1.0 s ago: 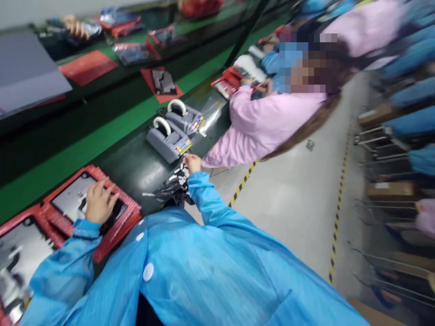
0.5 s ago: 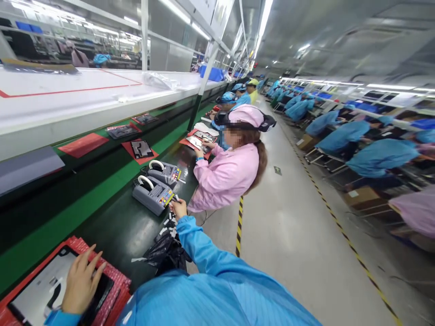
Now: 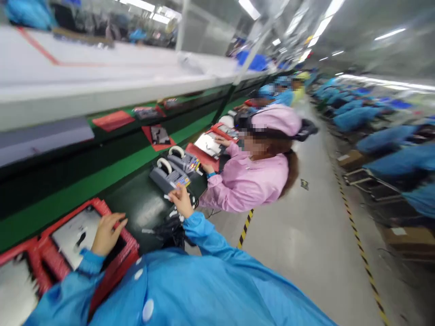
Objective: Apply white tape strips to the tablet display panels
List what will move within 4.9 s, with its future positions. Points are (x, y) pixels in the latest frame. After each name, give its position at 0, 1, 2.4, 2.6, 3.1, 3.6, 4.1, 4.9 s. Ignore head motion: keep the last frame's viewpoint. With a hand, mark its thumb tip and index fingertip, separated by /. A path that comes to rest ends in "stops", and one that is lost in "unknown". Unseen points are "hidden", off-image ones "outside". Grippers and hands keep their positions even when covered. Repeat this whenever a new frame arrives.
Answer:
tablet display panel on red bubble sleeve: (85, 237) (85, 237) (85, 237) (85, 237) (85, 237) (85, 237) (89, 238) (7, 302)
white tape strip: (167, 197) (110, 223) (110, 224) hidden hidden hidden hidden hidden
white tape strip: (173, 185) (112, 206) (109, 220) (108, 220) (109, 221) (110, 222) hidden hidden
left hand: (124, 217)/(126, 215) (105, 227)/(107, 230) (102, 223)/(103, 227) (103, 224)/(103, 227) (105, 224)/(106, 228) (107, 228)/(101, 229) (69, 267)/(72, 269) outside
right hand: (169, 193)/(176, 187) (109, 224)/(115, 209) (107, 222)/(111, 220) (105, 222)/(112, 219) (111, 221)/(113, 220) (110, 219)/(118, 215) (106, 219)/(111, 218) (46, 255)/(51, 246)

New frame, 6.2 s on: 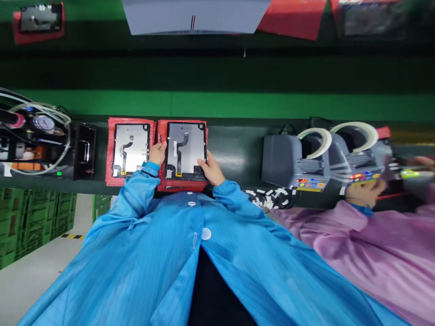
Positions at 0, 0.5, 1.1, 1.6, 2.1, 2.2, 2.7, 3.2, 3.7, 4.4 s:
white tape strip: hidden hidden (298, 198) (183, 143) (183, 144) (183, 144) (184, 144) hidden hidden hidden
white tape strip: hidden hidden hidden hidden hidden hidden hidden hidden (293, 186) (232, 168)
white tape strip: hidden hidden hidden hidden hidden hidden hidden hidden (308, 192) (255, 161)
left hand: (165, 142)/(165, 150) (171, 147)/(172, 146) (173, 148)/(178, 147) (176, 159)/(182, 152) (176, 160)/(184, 149) (177, 160)/(184, 147) (178, 158)/(184, 145) (197, 154)/(201, 141) (204, 159)/(206, 147) (227, 167)/(221, 162)
right hand: (195, 158)/(196, 149) (266, 183)/(261, 187) (288, 196)/(285, 198) (186, 144)/(185, 145) (185, 144)/(185, 145) (185, 145)/(185, 145) (208, 152)/(211, 159) (296, 187)/(293, 189) (302, 187)/(301, 192) (235, 169)/(251, 165)

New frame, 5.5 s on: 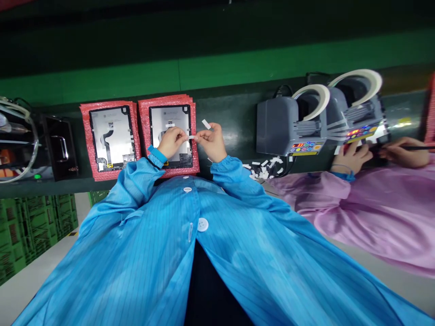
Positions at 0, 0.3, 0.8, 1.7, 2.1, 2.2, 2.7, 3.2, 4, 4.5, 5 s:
tablet display panel on red bubble sleeve: (171, 136) (171, 136) (171, 136) (171, 136) (171, 136) (171, 136) (171, 136) (172, 138) (111, 137) stops
white tape strip: (206, 124) (203, 127) (202, 128) (191, 134) (189, 133) (189, 133) (186, 136) hidden hidden hidden hidden
white tape strip: hidden hidden hidden hidden hidden hidden hidden hidden hidden (290, 154) (309, 156)
left hand: (186, 137)/(183, 140) (184, 139)/(182, 141) (184, 140)/(183, 143) (184, 133)/(183, 137) (182, 134)/(181, 137) (183, 135)/(181, 138) (179, 135)/(177, 131) (147, 141)/(150, 143) (130, 134)/(129, 127) (185, 136)/(185, 133) (189, 137)/(190, 137)
right hand: (191, 136)/(206, 126) (189, 137)/(202, 127) (188, 139)/(200, 130) (189, 138)/(194, 135) (186, 133)/(192, 136) (187, 134)/(192, 137) (186, 133)/(197, 138) (191, 132)/(194, 134) (233, 147)/(233, 150) (292, 156)/(289, 158) (297, 153)/(302, 159)

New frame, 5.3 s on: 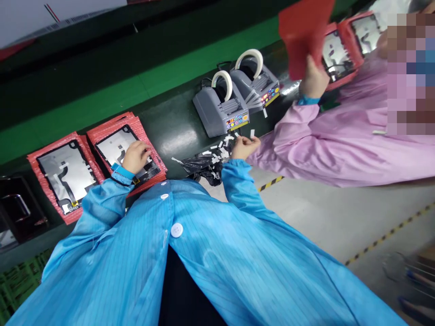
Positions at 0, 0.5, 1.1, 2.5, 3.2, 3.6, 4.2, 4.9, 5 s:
tablet display panel on red bubble sleeve: (127, 158) (127, 158) (127, 158) (127, 158) (127, 158) (128, 161) (131, 159) (68, 179) (70, 180)
white tape strip: (237, 135) (157, 150) (145, 152) (143, 155) hidden hidden hidden hidden hidden
white tape strip: (252, 133) (165, 132) (147, 137) (141, 148) (144, 150) hidden hidden hidden hidden
left hand: (150, 151)/(152, 151) (156, 151)/(153, 156) (142, 154)/(143, 158) (137, 149)/(137, 153) (141, 153)/(142, 155) (119, 163)/(116, 157) (117, 165)/(114, 160) (49, 187)/(45, 194) (52, 189)/(46, 195)
right hand: (236, 137)/(247, 137) (158, 150)/(169, 135) (144, 150)/(150, 139) (139, 148)/(145, 147) (146, 151)/(149, 149) (145, 145)/(152, 145) (150, 141)/(150, 142) (76, 159)/(75, 153) unknown

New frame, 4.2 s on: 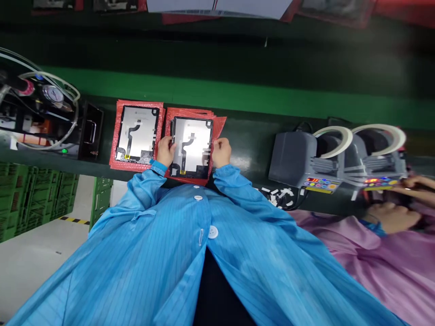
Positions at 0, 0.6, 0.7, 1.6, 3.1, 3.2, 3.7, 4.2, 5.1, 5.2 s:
tablet display panel on red bubble sleeve: (191, 148) (138, 132) (136, 133) (135, 128) stops
white tape strip: hidden hidden hidden (305, 189) (189, 135) (189, 135) (191, 135) hidden hidden hidden
left hand: (174, 144)/(173, 138) (120, 128)/(115, 132) (118, 130)/(113, 132) (180, 141)/(182, 142) (180, 148)/(189, 144) (180, 148)/(189, 144) (181, 146)/(190, 141) (185, 120)/(188, 114) (219, 148)/(218, 148) (220, 149)/(218, 149)
right hand: (214, 142)/(215, 144) (150, 119)/(152, 114) unknown

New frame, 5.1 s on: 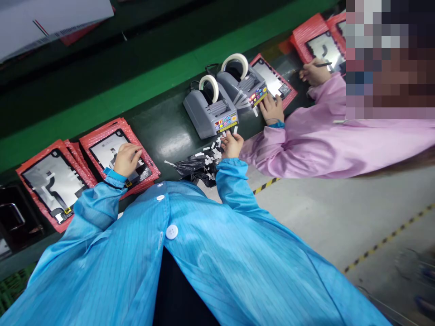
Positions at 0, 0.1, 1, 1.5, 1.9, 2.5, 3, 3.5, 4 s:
white tape strip: (224, 134) (223, 135) (148, 152) (140, 153) (140, 155) (141, 157) (140, 157) (138, 158) hidden
white tape strip: (235, 130) (236, 130) (154, 133) (142, 136) (141, 140) (143, 142) (144, 143) (137, 152) (139, 153)
left hand: (141, 150)/(143, 150) (142, 150)/(145, 150) (144, 152)/(143, 157) (133, 156)/(135, 158) (133, 157)/(134, 160) (137, 159)/(138, 161) (136, 159)/(135, 159) (131, 153)/(133, 157) (135, 155)/(135, 159)
right hand: (228, 129)/(232, 137) (225, 130)/(232, 136) (147, 153)/(156, 136) (137, 151)/(143, 140) (137, 155)/(144, 144) (142, 154)/(146, 145) (143, 155)/(145, 146) (133, 152)/(139, 152) (141, 154)/(142, 154)

